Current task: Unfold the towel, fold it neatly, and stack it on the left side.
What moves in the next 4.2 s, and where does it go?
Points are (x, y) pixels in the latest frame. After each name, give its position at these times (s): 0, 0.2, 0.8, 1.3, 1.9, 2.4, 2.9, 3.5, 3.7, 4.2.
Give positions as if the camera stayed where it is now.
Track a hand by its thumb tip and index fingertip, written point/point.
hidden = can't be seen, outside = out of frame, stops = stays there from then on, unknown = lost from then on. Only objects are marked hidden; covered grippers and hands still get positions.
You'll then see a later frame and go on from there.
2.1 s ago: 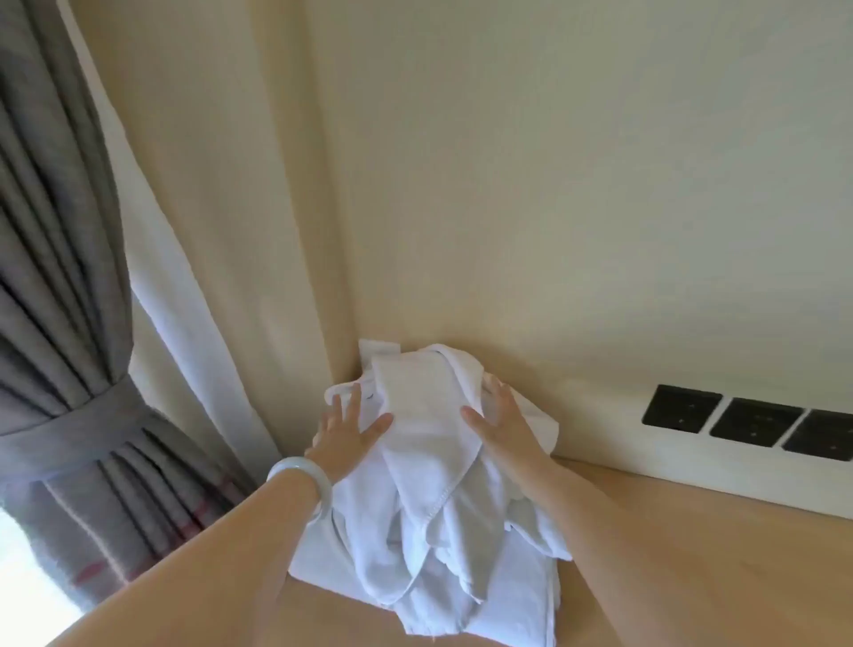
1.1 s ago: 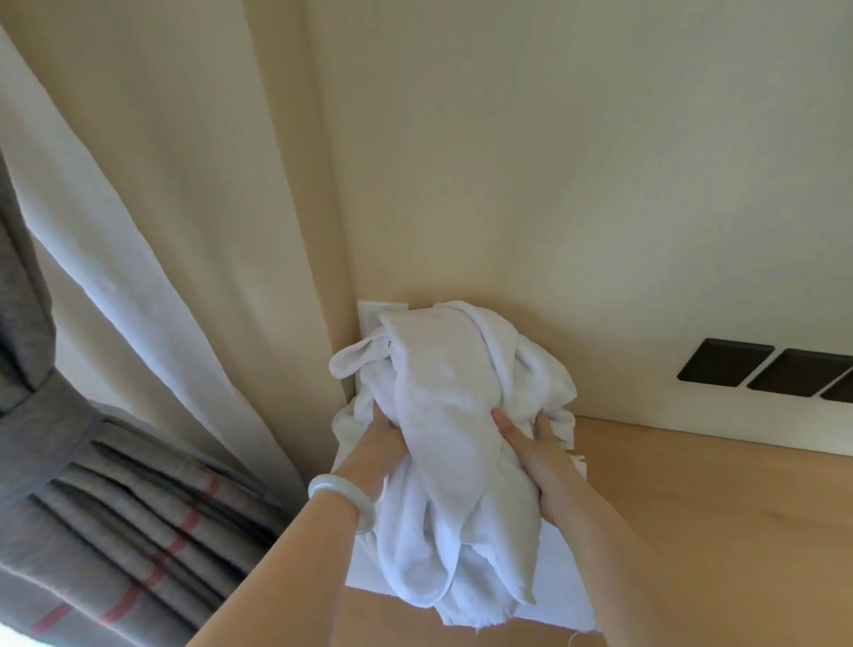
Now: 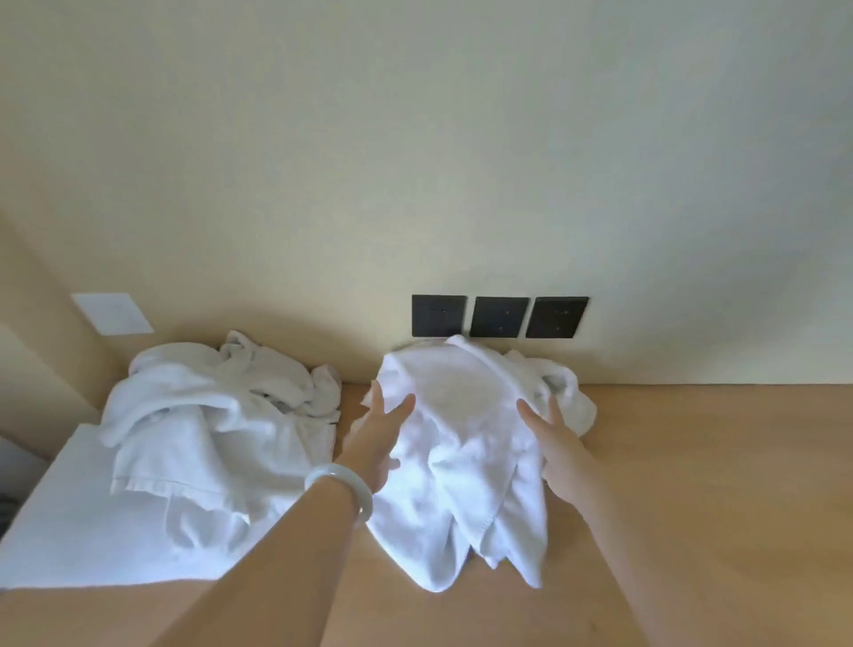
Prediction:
bundle of crumpled white towels: (467, 447) (461, 442) (473, 499) stops
bundle of crumpled white towels: (220, 427) (220, 427) (203, 435) (237, 402) (459, 353) (449, 350) (420, 252) (406, 365) (406, 359) (396, 370)
left hand: (418, 386)/(372, 377) (367, 402)/(328, 371) (151, 415)/(71, 422) (220, 399)/(164, 371) (472, 357)/(430, 339) (455, 395)/(444, 335) (420, 193)/(383, 191) (391, 355)/(338, 308) (443, 389)/(414, 316) (464, 429)/(458, 365)
right hand: (505, 392)/(538, 392) (474, 438)/(495, 404) (172, 418)/(236, 353) (244, 367)/(239, 350) (488, 333)/(476, 311) (444, 407)/(495, 326) (419, 234)/(446, 174) (458, 371)/(447, 359) (481, 339)/(472, 319) (496, 404)/(507, 359)

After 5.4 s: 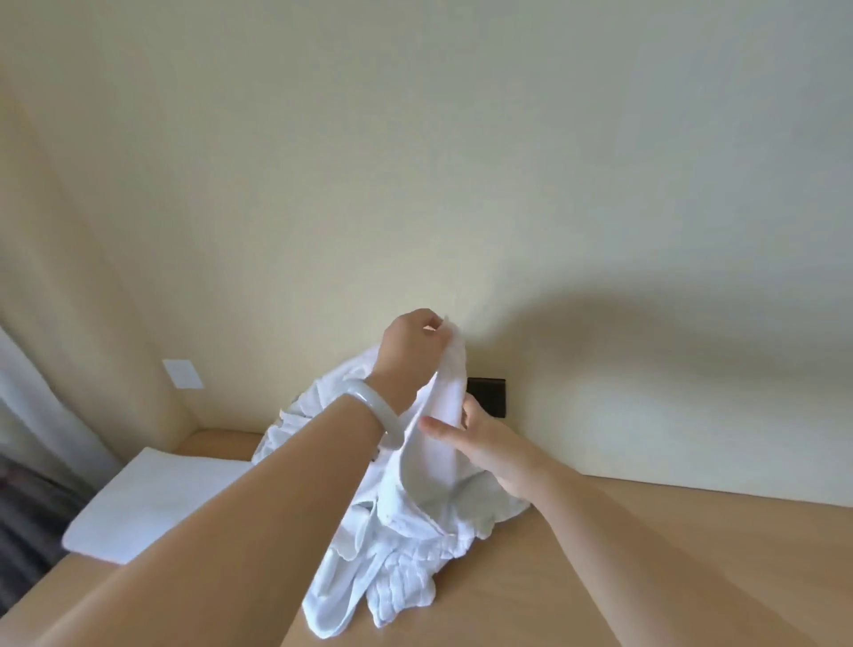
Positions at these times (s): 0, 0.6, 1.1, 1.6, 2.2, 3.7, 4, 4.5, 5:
white hand towel with embossed logo: (429, 454) (622, 436) (662, 535) (652, 550) (641, 624) outside outside outside outside
left hand: (447, 325)/(450, 339) (587, 361)/(604, 308) (610, 408)/(599, 415) (600, 640)/(635, 644) outside (688, 631)/outside outside outside outside
right hand: (417, 415)/(438, 389) (615, 321)/(597, 314) (805, 441)/(808, 455) outside outside outside outside outside outside

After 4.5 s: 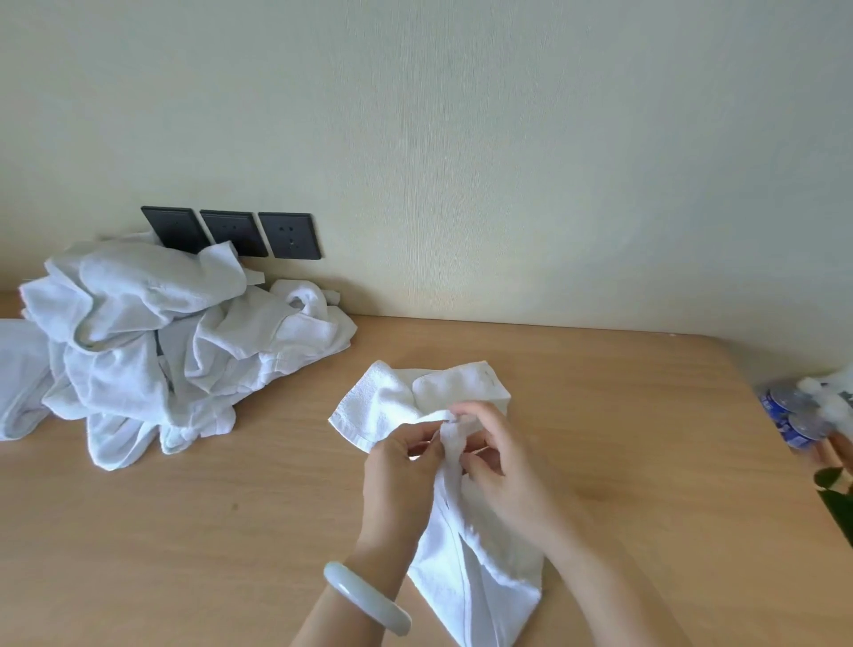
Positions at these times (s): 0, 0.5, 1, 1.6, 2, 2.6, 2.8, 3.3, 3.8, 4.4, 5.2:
white hand towel with embossed logo: (456, 487) (456, 486) (463, 470) (451, 381) (458, 321) (468, 280) (451, 413) (448, 458) (448, 458) (448, 458) (450, 437)
left hand: (444, 435)/(456, 430) (456, 424)/(474, 427) (437, 422)/(433, 414) (311, 358)/(317, 347) (263, 142)/(270, 141) (279, 256)/(288, 242) (309, 493)/(316, 480) (347, 507)/(350, 474) (419, 503)/(409, 453) (435, 422)/(436, 391) (374, 353)/(361, 355)
right hand: (461, 450)/(444, 414) (462, 435)/(471, 432) (477, 385)/(469, 382) (625, 288)/(626, 279) (697, 185)/(703, 179) (640, 308)/(640, 294) (589, 526)/(579, 510) (538, 498)/(525, 470) (458, 489)/(470, 451) (441, 416)/(449, 390) (529, 360)/(532, 372)

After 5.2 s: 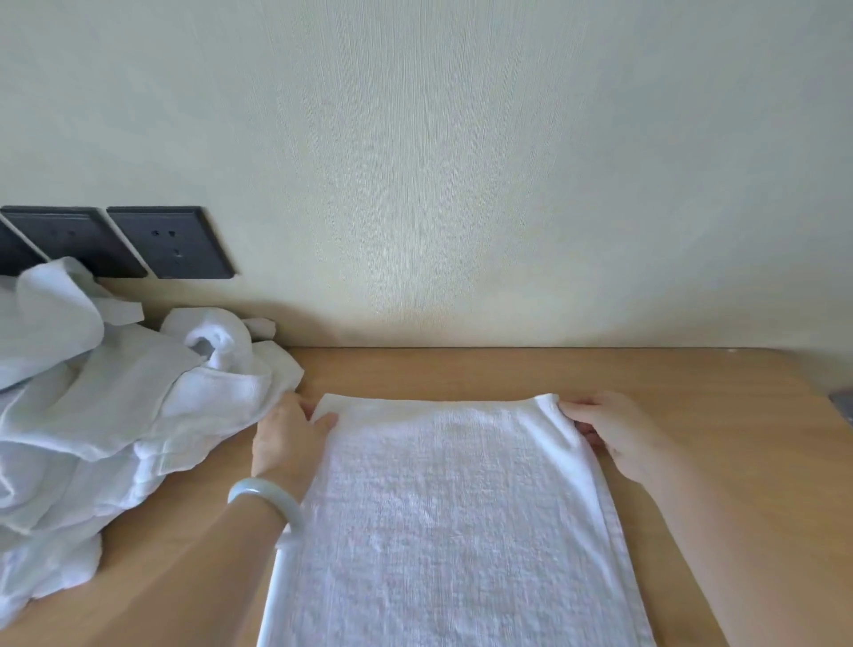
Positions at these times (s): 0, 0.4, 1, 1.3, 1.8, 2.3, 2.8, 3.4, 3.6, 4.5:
white hand towel with embossed logo: (450, 534) (456, 529) (451, 528) (450, 533) (433, 549) (426, 581) (457, 602) (475, 567) (475, 618) (473, 600)
left hand: (331, 411)/(311, 416) (314, 405)/(309, 408) (320, 394)/(300, 395) (319, 460)/(295, 484) (294, 461)/(268, 491) (331, 544)/(308, 484) outside/(326, 585) outside/(315, 605) outside (403, 493)/(389, 434)
right hand: (556, 405)/(559, 419) (562, 393)/(570, 396) (561, 386)/(578, 390) (576, 425)/(579, 435) (572, 440)/(584, 460) (526, 524)/(556, 481) outside/(428, 581) outside/(494, 594) outside/(529, 621) (556, 483)/(572, 432)

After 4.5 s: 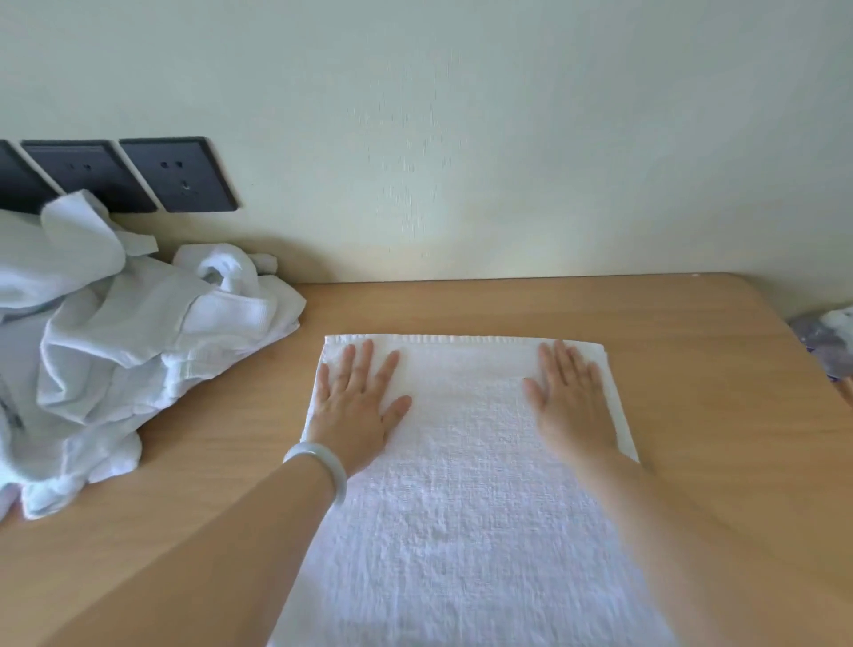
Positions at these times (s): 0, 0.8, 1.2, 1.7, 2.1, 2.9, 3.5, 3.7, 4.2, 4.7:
white hand towel with embossed logo: (467, 480) (467, 480) (467, 480) (468, 492) (474, 512) outside (453, 552) (458, 554) (461, 562) (458, 565)
left hand: (400, 393)/(386, 349) (362, 570)/(349, 503) (303, 588)/(269, 536) (267, 646)/outside outside outside (275, 524)/(272, 556) (268, 522)/(264, 552) (264, 582)/(251, 629) (237, 632)/(233, 610)
right hand: (532, 380)/(548, 343) (545, 566)/(564, 509) (686, 621)/(689, 580) outside outside outside (599, 463)/(616, 486) (612, 465)/(615, 484) (477, 498)/(449, 461) (349, 543)/(326, 501)

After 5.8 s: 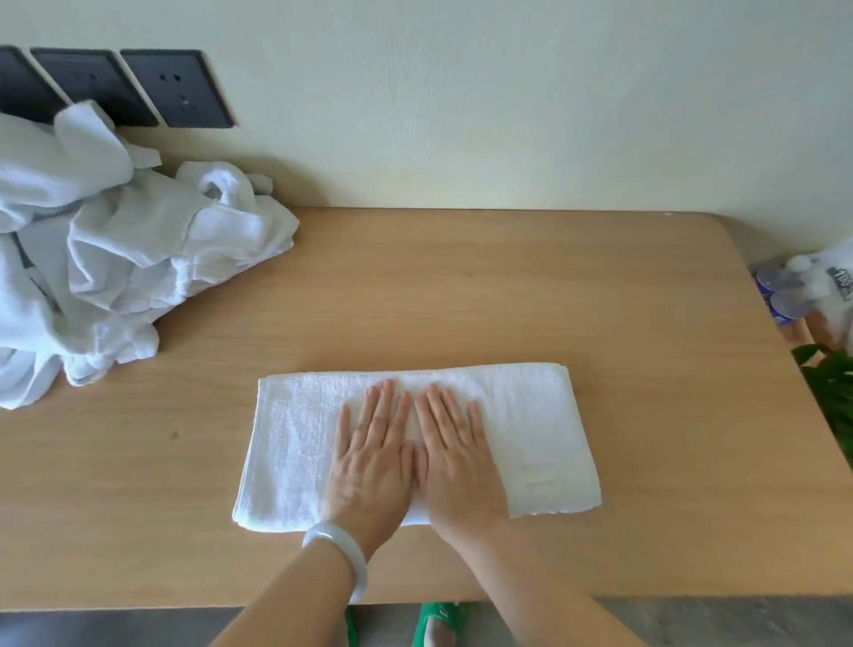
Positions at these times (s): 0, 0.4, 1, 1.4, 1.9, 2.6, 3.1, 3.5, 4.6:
white hand towel with embossed logo: (416, 447) (416, 447) (416, 447) (416, 447) (422, 456) outside outside outside outside
left hand: (402, 444)/(399, 398) (346, 447)/(326, 396) (331, 408)/(315, 371) (287, 438)/(245, 404) (270, 451)/(274, 460) outside outside outside outside
right hand: (422, 442)/(427, 400) (506, 430)/(524, 384) (506, 399)/(526, 357) (539, 405)/(577, 368) (544, 405)/(546, 407) outside/(6, 374) outside outside outside

